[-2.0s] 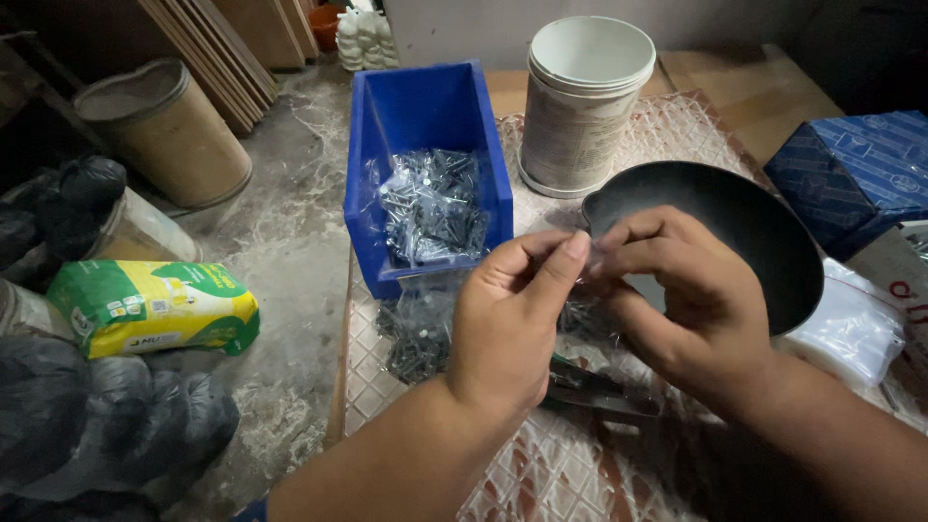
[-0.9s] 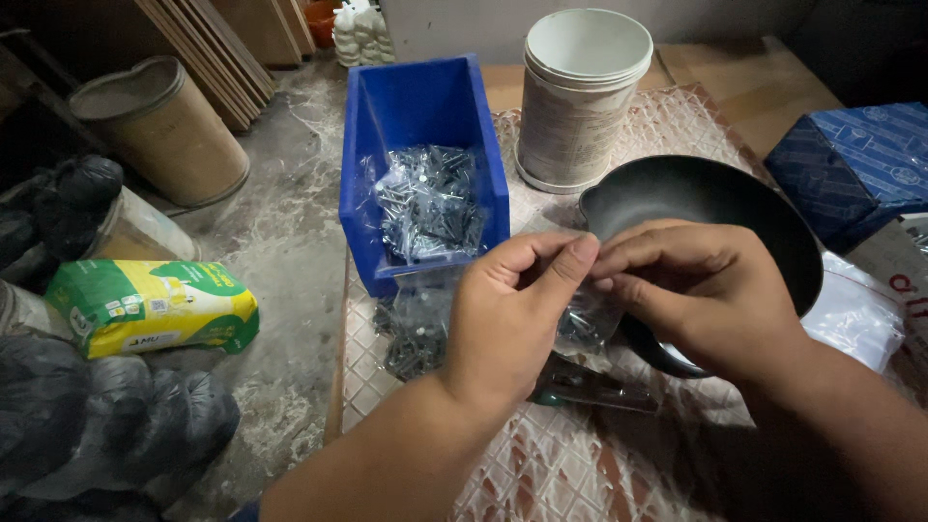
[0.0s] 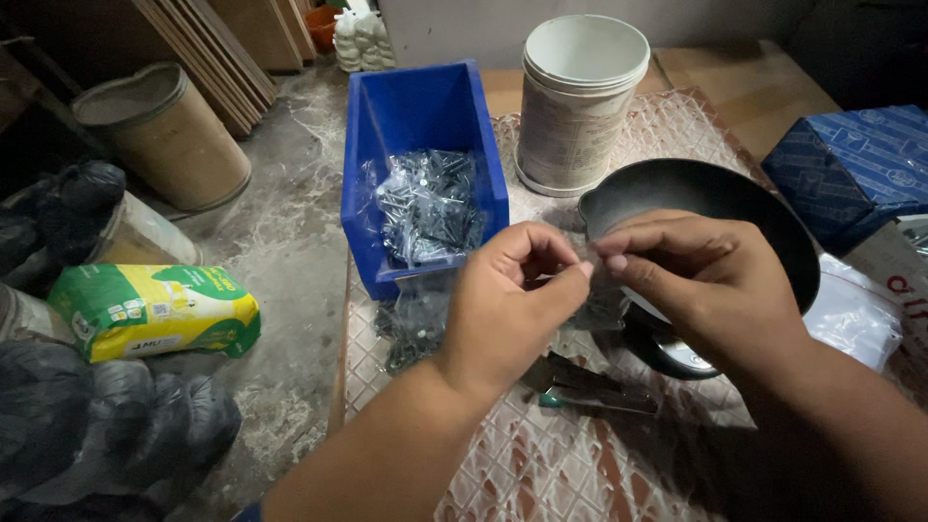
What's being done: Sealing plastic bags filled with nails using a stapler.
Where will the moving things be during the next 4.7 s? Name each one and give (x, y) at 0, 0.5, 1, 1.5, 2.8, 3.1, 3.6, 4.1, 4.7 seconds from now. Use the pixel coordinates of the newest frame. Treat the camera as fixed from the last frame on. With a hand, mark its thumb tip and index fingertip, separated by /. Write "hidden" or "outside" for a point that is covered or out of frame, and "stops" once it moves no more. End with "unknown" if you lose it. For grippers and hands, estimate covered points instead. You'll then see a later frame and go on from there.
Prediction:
small clear plastic bag of nails: (599, 294) (600, 293) (595, 303) (591, 311) (590, 300) (592, 300) (594, 300) (600, 300) (586, 316)
left hand: (590, 266)/(578, 268) (594, 262)/(594, 252) (594, 270)/(590, 263) (583, 281)/(581, 267) (586, 261)/(590, 256) (585, 271)/(582, 263) (575, 260)/(583, 254) (594, 269)/(603, 253) (575, 269)/(587, 273)
right hand: (607, 267)/(600, 251) (608, 257)/(616, 250) (602, 274)/(600, 246) (606, 278)/(604, 280) (601, 265)/(607, 259) (614, 270)/(621, 266) (620, 260)/(623, 260) (620, 259)/(624, 254) (619, 270)/(609, 268)

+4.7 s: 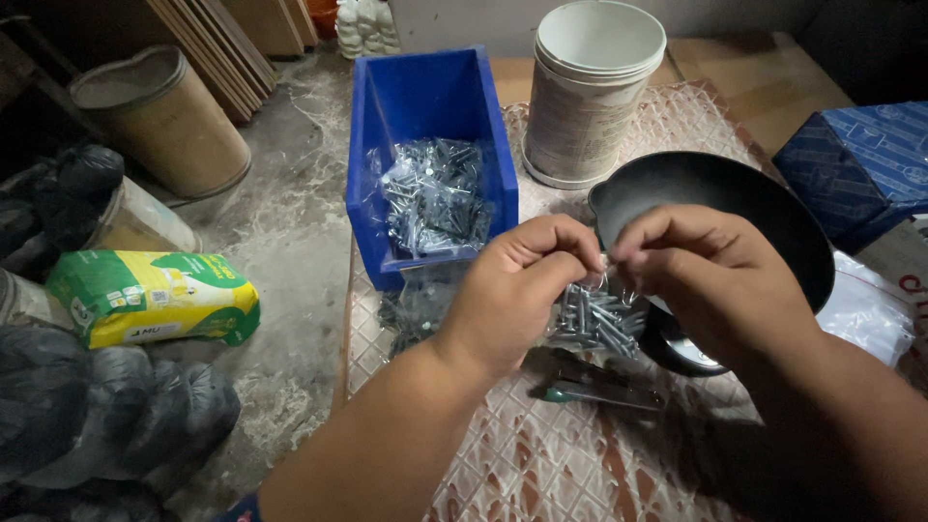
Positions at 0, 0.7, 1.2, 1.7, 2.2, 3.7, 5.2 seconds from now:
small clear plastic bag of nails: (597, 310) (604, 288) (602, 287) (599, 305) (611, 305) (586, 256) (555, 247)
green and metal stapler: (602, 384) (602, 384) (602, 384) (602, 384) (602, 384) (602, 384) (636, 262)
left hand: (587, 262)/(601, 266) (599, 248)/(603, 251) (595, 242)/(602, 246) (592, 261)/(599, 259) (589, 270)/(610, 269) (584, 237)/(585, 238) (570, 236)/(567, 237)
right hand: (632, 264)/(622, 262) (621, 250)/(621, 234) (614, 265)/(617, 239) (613, 267)/(620, 270) (632, 268)/(634, 268) (612, 253)/(617, 262) (620, 310)/(637, 238)

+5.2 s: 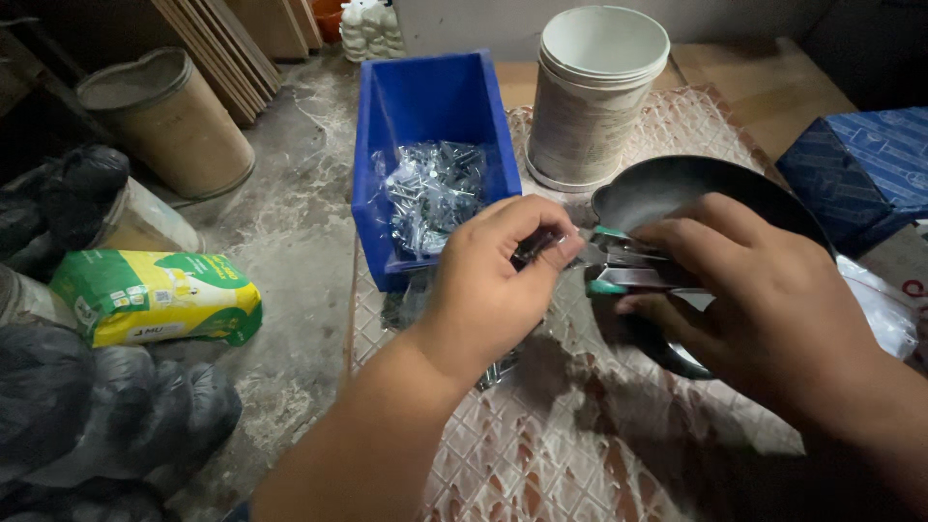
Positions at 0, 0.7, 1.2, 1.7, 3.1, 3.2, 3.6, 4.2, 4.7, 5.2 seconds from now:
small clear plastic bag of nails: (558, 249) (558, 267) (564, 280) (580, 278) (450, 202) (450, 184) (459, 164) (459, 164) (459, 164) hidden
small clear plastic bag of nails: hidden hidden hidden hidden (496, 325) (496, 325) (496, 325) (496, 325) (515, 320) (583, 300)
green and metal stapler: (638, 265) (626, 289) (623, 288) (632, 281) (583, 381) (575, 406) (575, 412) (568, 408) (569, 407) (591, 405)
left hand: (573, 239)/(570, 240) (597, 273)/(589, 268) (616, 329)/(606, 260) (578, 291)/(608, 259) (462, 184)/(468, 171) (463, 187)/(469, 174) (455, 186)/(446, 146) (467, 231)/(471, 245) (505, 308)/(486, 314) (575, 279)/(578, 278)
right hand: (622, 312)/(639, 242) (608, 326)/(626, 267) (615, 317)/(634, 284) (634, 297)/(645, 280) (605, 429)/(615, 398) (577, 435)/(607, 405) (590, 430)/(602, 402) (591, 426)/(592, 395) (589, 424)/(588, 393) (559, 350)/(572, 254)

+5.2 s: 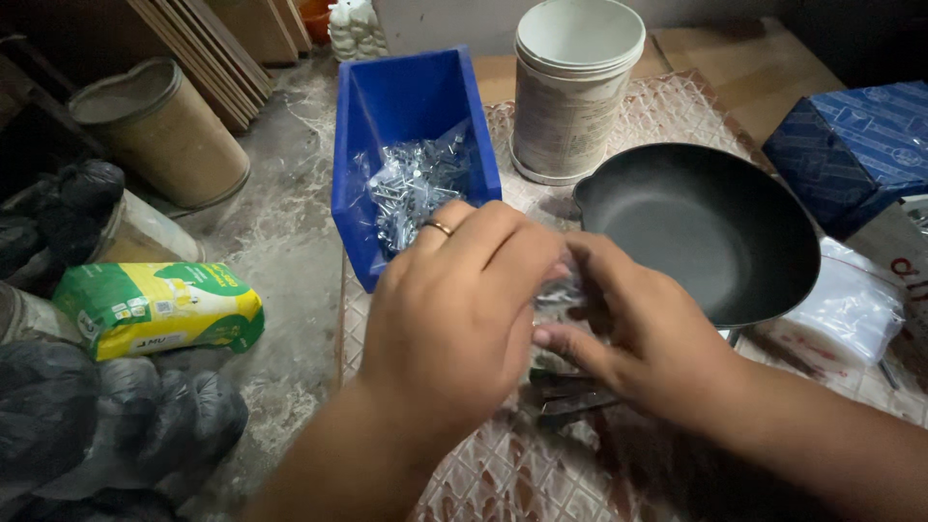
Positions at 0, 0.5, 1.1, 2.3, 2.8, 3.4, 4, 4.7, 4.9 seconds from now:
small clear plastic bag of nails: (557, 294) (578, 256) (579, 252) (540, 324) (524, 337) (532, 341) (533, 352) (538, 352) (529, 351)
left hand: (540, 275)/(542, 273) (554, 229)/(564, 219) (584, 243)/(576, 235) (504, 295)/(540, 296) (499, 297)/(521, 302) (512, 288)/(534, 285) (509, 287)/(536, 293) (512, 285)/(539, 284) (512, 281)/(539, 283)
right hand: (537, 344)/(547, 249) (581, 278)/(575, 235) (607, 239)/(605, 227) (563, 302)/(564, 294) (529, 310)/(527, 296) (534, 308)/(538, 303) (549, 325)/(542, 323) (562, 323)/(555, 319) (538, 330)/(535, 329)

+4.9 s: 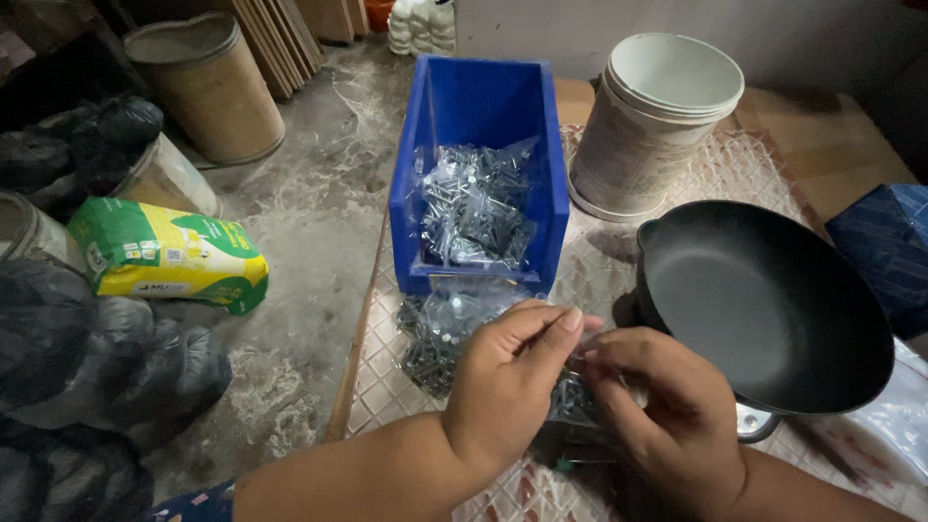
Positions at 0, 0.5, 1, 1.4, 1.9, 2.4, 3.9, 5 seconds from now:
small clear plastic bag of nails: (574, 391) (576, 392) (548, 376) (559, 384) (560, 382) (560, 386) (552, 385) (549, 391)
left hand: (576, 316)/(600, 322) (588, 329)/(596, 326) (539, 361)/(545, 339) (553, 369)/(543, 346) (542, 357)/(548, 346) (538, 364)/(554, 355) (545, 370)/(553, 367) (524, 374)/(537, 383)
right hand: (591, 372)/(589, 371) (590, 375)/(576, 367) (569, 376)/(560, 372) (570, 365)/(568, 366) (570, 362)/(562, 357) (571, 362)/(557, 356) (555, 372)/(560, 362) (552, 380)/(545, 372)

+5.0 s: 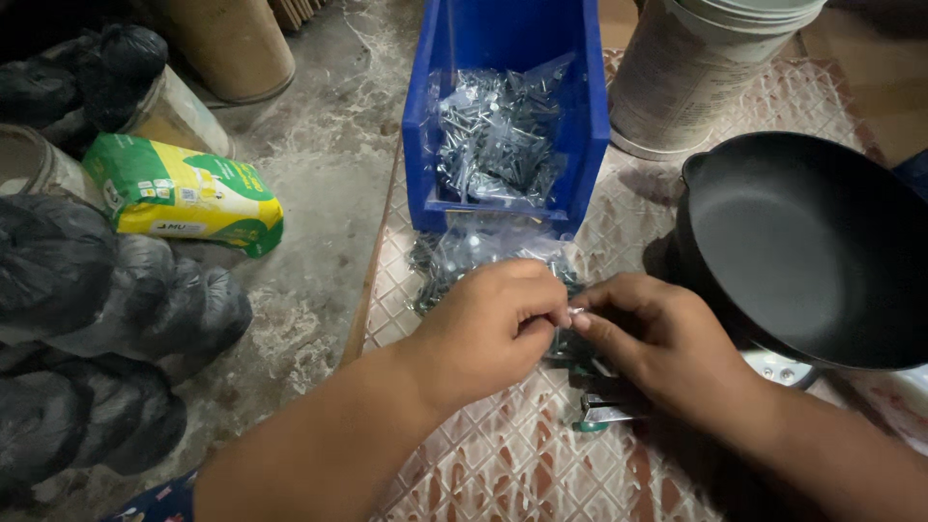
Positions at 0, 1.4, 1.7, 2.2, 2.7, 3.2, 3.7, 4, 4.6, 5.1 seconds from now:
small clear plastic bag of nails: (568, 336) (568, 334) (564, 318) (558, 322) (548, 327) (549, 339) (555, 345) (558, 349) (554, 344) (476, 199)
green and metal stapler: (608, 403) (608, 403) (600, 403) (610, 342) (604, 350) (605, 355) (608, 355) (611, 359) (609, 353) (602, 344)
left hand: (543, 317)/(557, 326) (567, 301)/(565, 310) (551, 297)/(548, 305) (555, 314)/(559, 316) (572, 325)/(575, 325) (585, 338)/(586, 339) (588, 391)/(585, 331) (596, 395)/(583, 340) (591, 387)/(595, 326) (498, 215)/(466, 222)
right hand: (572, 325)/(564, 317) (590, 320)/(593, 333) (593, 455)/(597, 367) (611, 384)/(619, 336) (596, 386)/(600, 344) (597, 386)/(605, 352) (609, 383)/(614, 348) (607, 383)/(613, 350) (609, 379)/(624, 360) (600, 378)/(612, 333)

